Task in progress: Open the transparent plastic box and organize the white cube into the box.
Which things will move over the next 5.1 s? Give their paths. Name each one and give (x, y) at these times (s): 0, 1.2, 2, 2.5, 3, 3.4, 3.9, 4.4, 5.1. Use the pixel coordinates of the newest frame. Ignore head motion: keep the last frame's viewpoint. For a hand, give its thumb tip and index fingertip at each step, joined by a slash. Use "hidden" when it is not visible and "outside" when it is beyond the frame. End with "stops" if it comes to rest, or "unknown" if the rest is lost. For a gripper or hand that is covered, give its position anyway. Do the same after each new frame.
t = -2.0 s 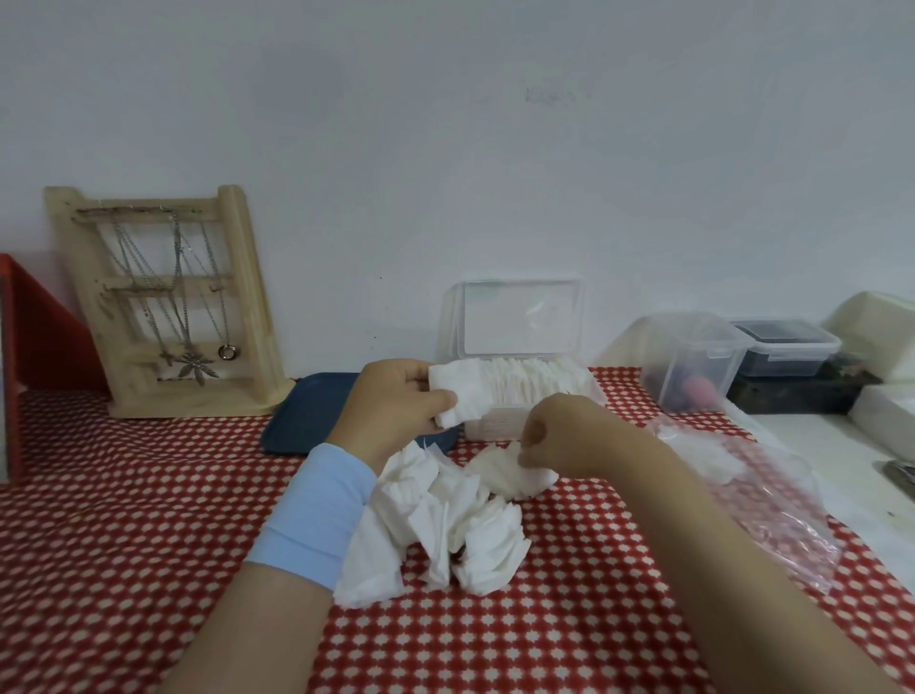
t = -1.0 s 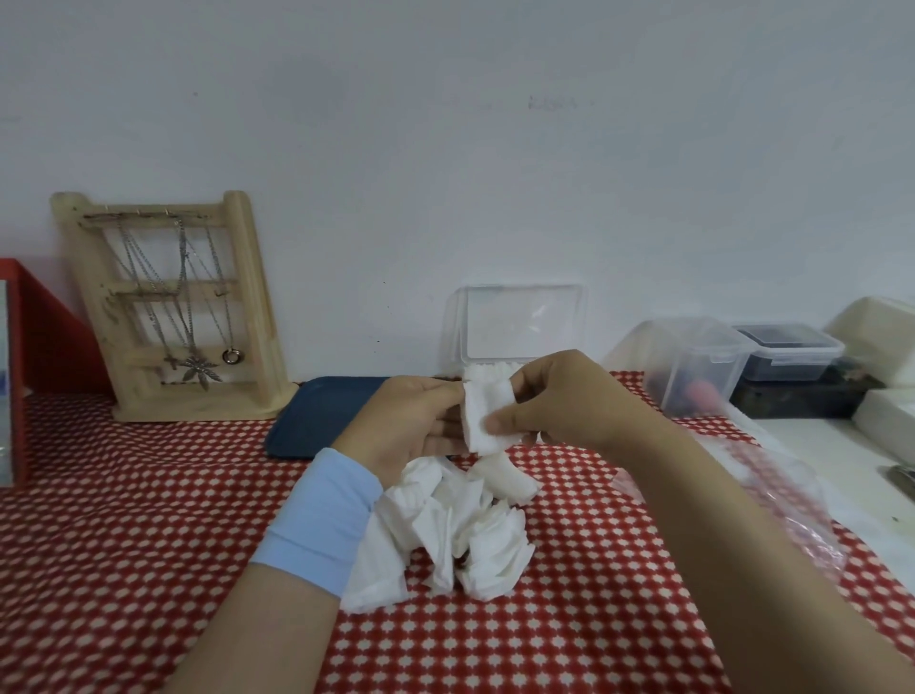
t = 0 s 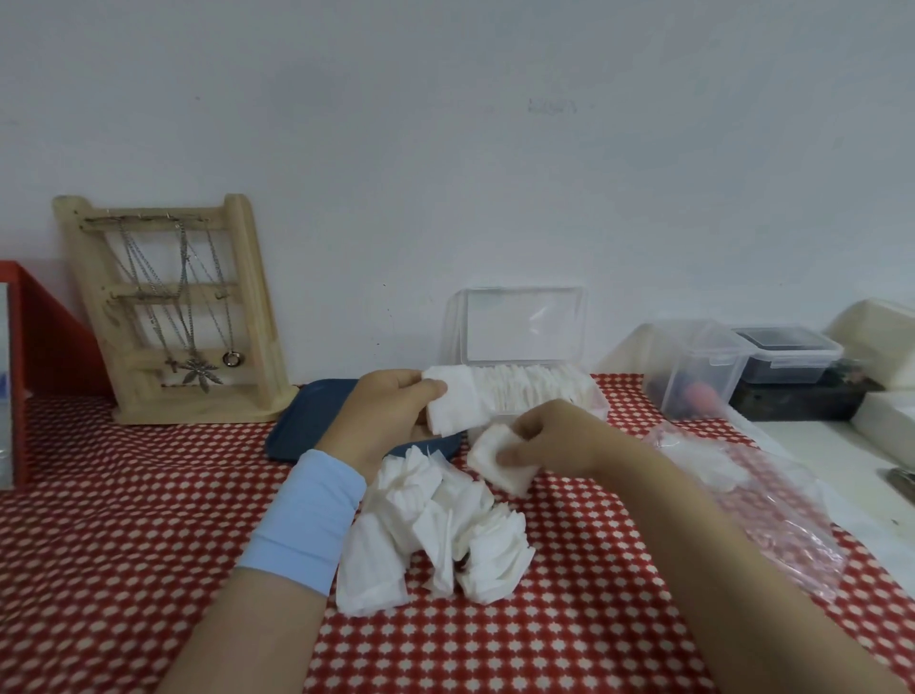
stack of white cotton pads: (455, 399) (496, 418) (502, 382) (492, 378) hidden hidden hidden hidden hidden
pile of white cotton pads: (430, 528) (430, 528) (430, 528) (430, 528) (430, 528) (430, 528) (430, 528) (460, 507) (453, 514)
left hand: (439, 388)/(448, 388) (495, 431)/(479, 383) (484, 402)/(487, 387) (479, 385)/(487, 378) (503, 403)/(492, 364) (513, 399)/(493, 362) (452, 475)/(441, 428) (483, 512)/(476, 452) (445, 456)/(442, 445)
right hand: (497, 458)/(504, 445) (495, 415)/(495, 407) (517, 386)/(527, 376) (498, 393)/(516, 406) (511, 392)/(519, 408) (526, 409)/(519, 394) (438, 534)/(423, 463) (499, 502)/(485, 469) (446, 472)/(447, 465)

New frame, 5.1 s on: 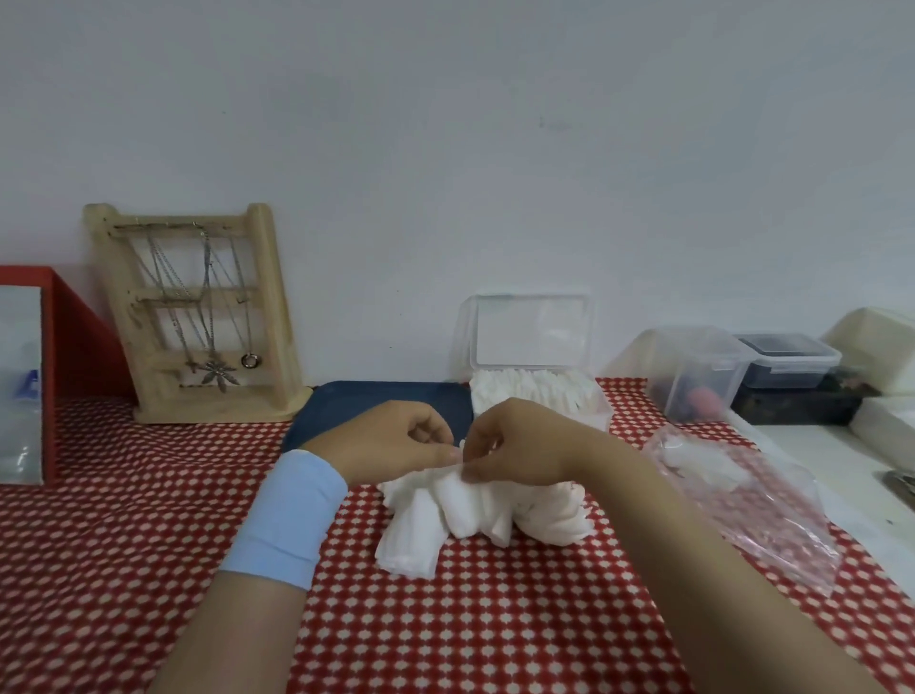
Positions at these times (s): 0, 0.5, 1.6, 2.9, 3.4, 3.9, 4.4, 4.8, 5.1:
stack of white cotton pads: hidden (456, 424) (481, 424) (490, 419) (487, 411) (424, 388) (440, 391) (478, 395) (480, 400)
pile of white cotton pads: (472, 508) (427, 508) stops
white cotton pad: hidden hidden hidden hidden hidden (469, 490) (477, 404) hidden hidden
left hand: (460, 454)/(456, 444) (454, 411)/(455, 408) (471, 405)/(479, 414) (477, 416)/(484, 414) (488, 419)/(490, 403) (426, 400)/(425, 380) (438, 383)/(445, 382) (453, 384)/(469, 388) (479, 397)/(481, 390)
right hand: (460, 470)/(461, 463) (464, 411)/(466, 418) (484, 403)/(477, 391) (502, 405)/(496, 395) (483, 394)/(490, 366) (474, 484)/(445, 464) (482, 391)/(483, 392) (487, 379)/(497, 388) (485, 389)/(489, 373)

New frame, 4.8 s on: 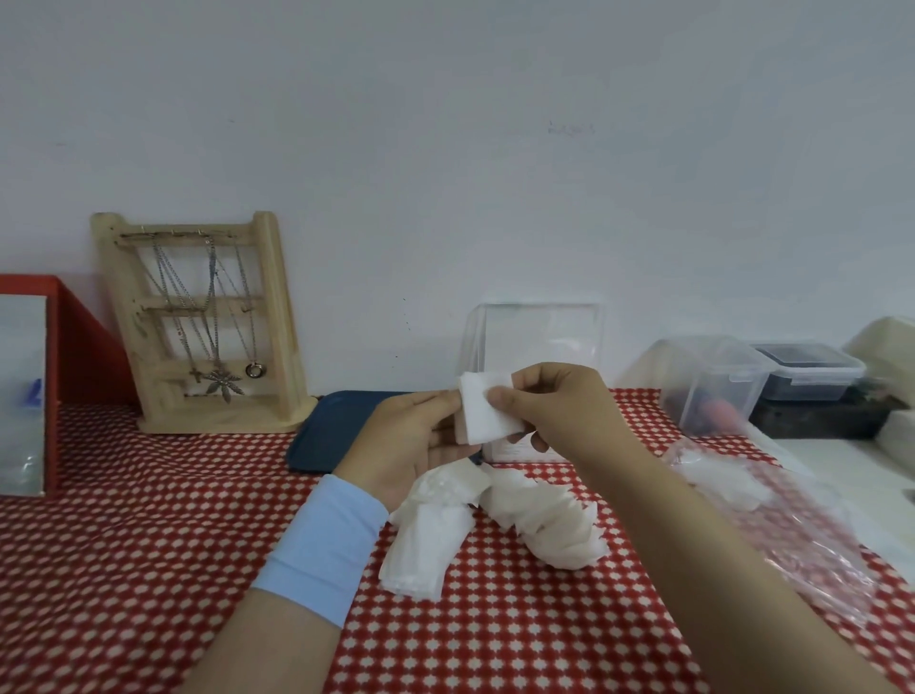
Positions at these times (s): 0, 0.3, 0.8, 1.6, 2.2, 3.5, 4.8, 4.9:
stack of white cotton pads: (486, 408) (488, 413) (428, 397) (426, 397) (425, 400) (501, 425) (521, 397) (518, 392)
white cotton pad: hidden hidden hidden (471, 511) (464, 493) hidden hidden hidden
left hand: (460, 396)/(477, 400) (487, 411)/(489, 402) (423, 405)/(421, 385) (419, 400)/(422, 381) (419, 398)/(424, 388) (494, 438)/(483, 392) (518, 411)/(520, 410) (516, 409)/(516, 404)
right hand: (495, 392)/(505, 400) (493, 402)/(498, 385) (484, 497)/(439, 466) (468, 513)/(449, 487) (456, 490)/(477, 482) (497, 428)/(494, 425) (536, 417)/(553, 406) (516, 408)/(542, 419)

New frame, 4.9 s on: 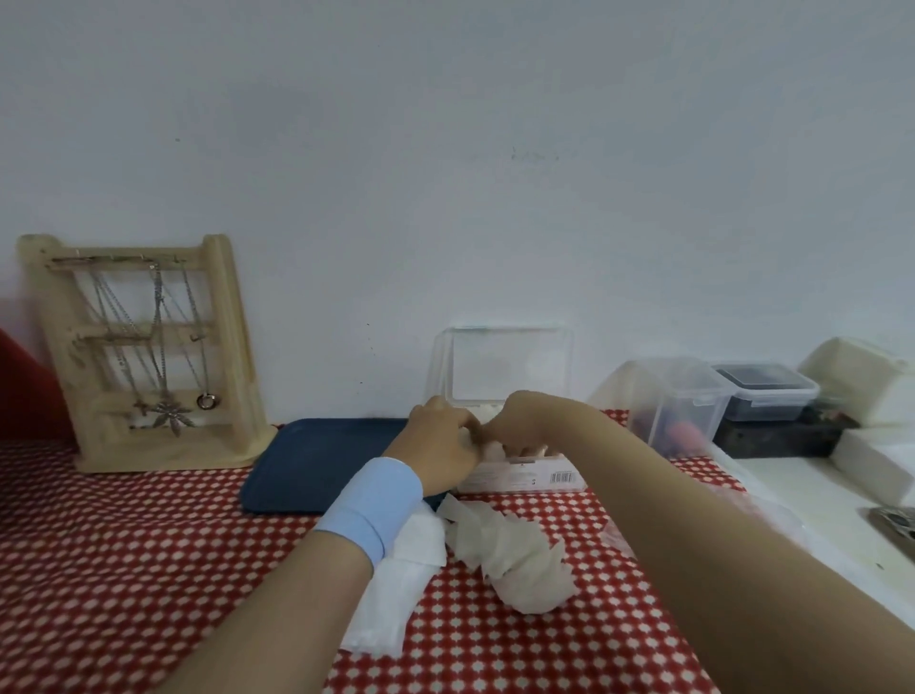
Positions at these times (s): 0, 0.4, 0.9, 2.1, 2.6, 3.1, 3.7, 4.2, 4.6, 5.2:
stack of white cotton pads: hidden hidden hidden (387, 462) (375, 452) (416, 502) (419, 495) (415, 457) (407, 468) (391, 471)
white cotton pad: hidden hidden hidden (413, 537) (430, 484) hidden hidden hidden hidden hidden
white cotton pad: hidden hidden hidden hidden hidden hidden hidden hidden (468, 533) (427, 505)
left hand: (483, 439)/(485, 432) (476, 443)/(475, 400) (485, 435)/(489, 398) (372, 447)/(383, 448) (356, 439)/(368, 440) (409, 470)/(421, 474) (410, 491)/(416, 466) (409, 456)/(417, 446) (404, 462)/(408, 453) (392, 468)/(403, 467)
right hand: (484, 438)/(510, 449) (518, 437)/(516, 441) (522, 426)/(503, 432) (410, 528)/(411, 502) (443, 471)/(458, 483) (421, 490)/(423, 484) (424, 482)/(409, 464) (449, 458)/(442, 447) (469, 553)/(461, 503) (430, 484)/(430, 477)

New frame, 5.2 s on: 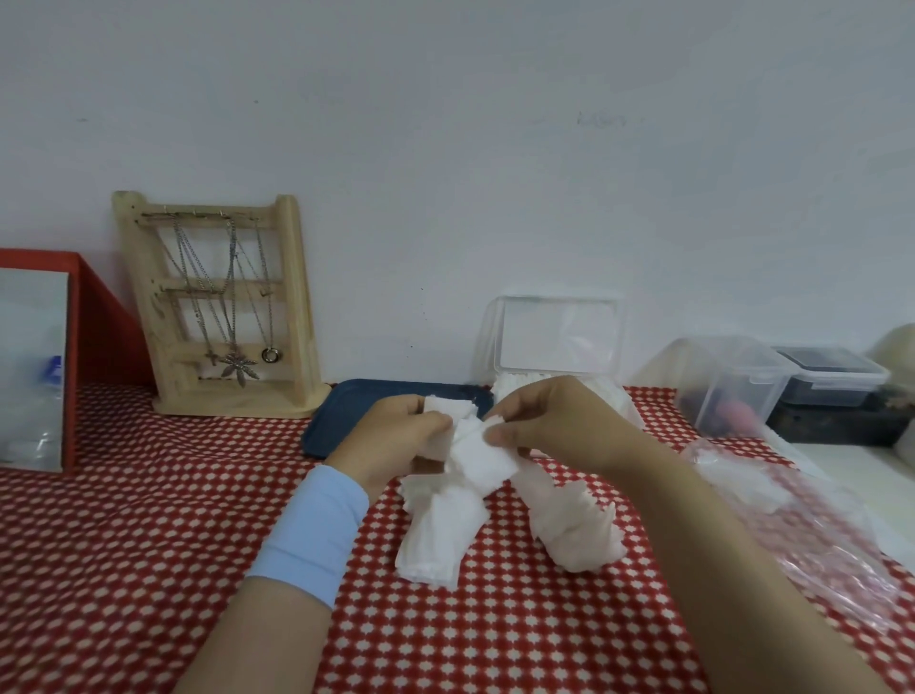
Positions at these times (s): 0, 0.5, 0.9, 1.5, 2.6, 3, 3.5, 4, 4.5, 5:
stack of white cotton pads: (446, 425) (441, 433) (472, 424) (481, 440) (446, 416) (469, 449) (460, 417) (443, 419) (431, 385) (446, 380)
pile of white cotton pads: (439, 528) (439, 528) (439, 528) (439, 528) (459, 505) (453, 499) stops
white cotton pad: hidden hidden hidden hidden hidden (509, 482) (518, 407) (491, 424) (480, 388) (487, 383)
left hand: (448, 422)/(457, 422) (445, 431)/(447, 435) (468, 408)/(471, 410) (480, 415)/(488, 431) (439, 403)/(449, 408) (464, 433)/(471, 442) (449, 404)/(461, 408) (451, 404)/(466, 404) (459, 399)/(458, 384) (454, 364)/(469, 362)
right hand: (488, 435)/(487, 429) (505, 422)/(509, 425) (481, 403)/(479, 391) (475, 416)/(478, 388) (495, 506)/(508, 450) (510, 492)/(537, 460) (524, 414)/(535, 418) (498, 426)/(501, 430) (488, 389)/(493, 405) (488, 385)/(495, 395)

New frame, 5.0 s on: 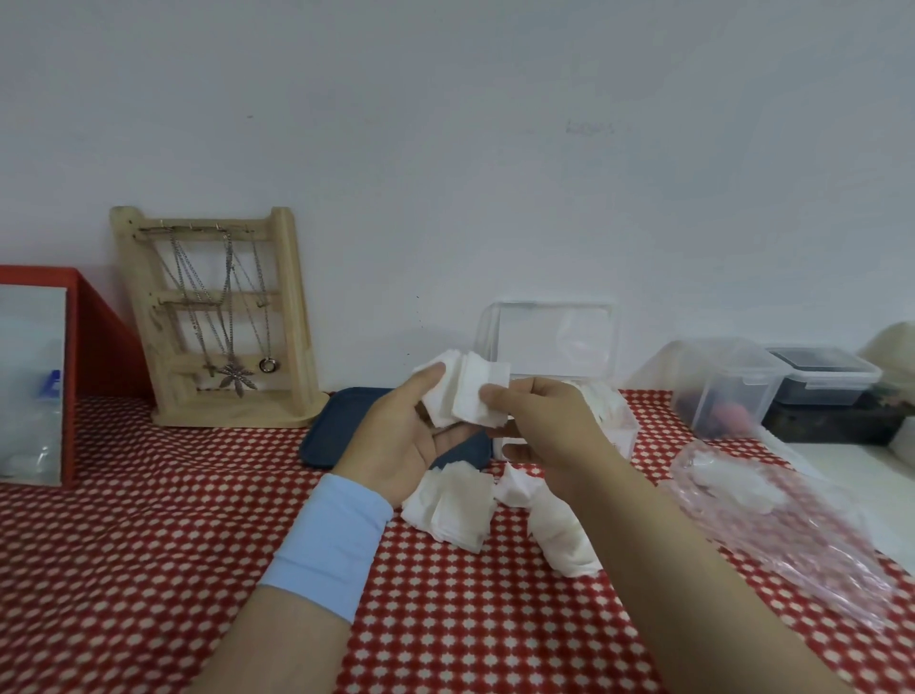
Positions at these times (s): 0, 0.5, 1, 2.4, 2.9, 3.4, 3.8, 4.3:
stack of white cotton pads: (442, 388) (427, 399) (473, 404) (456, 421) (479, 423) (465, 428) (421, 404) (423, 412)
white cotton pad: (516, 486) (516, 486) (516, 486) (480, 380) hidden hidden hidden hidden
left hand: (449, 371)/(464, 369) (433, 387)/(437, 391) (456, 397)/(474, 402) (454, 407)/(463, 405) (460, 398)/(476, 411) (458, 451)/(466, 419) (414, 396)/(417, 394) (419, 404)/(422, 403)
right hand: (483, 391)/(491, 401) (486, 393)/(486, 386) (480, 400)/(484, 397) (474, 391)/(486, 398) (473, 429)/(494, 428) (482, 395)/(484, 399) (453, 514)/(453, 466) (477, 453)/(486, 446)

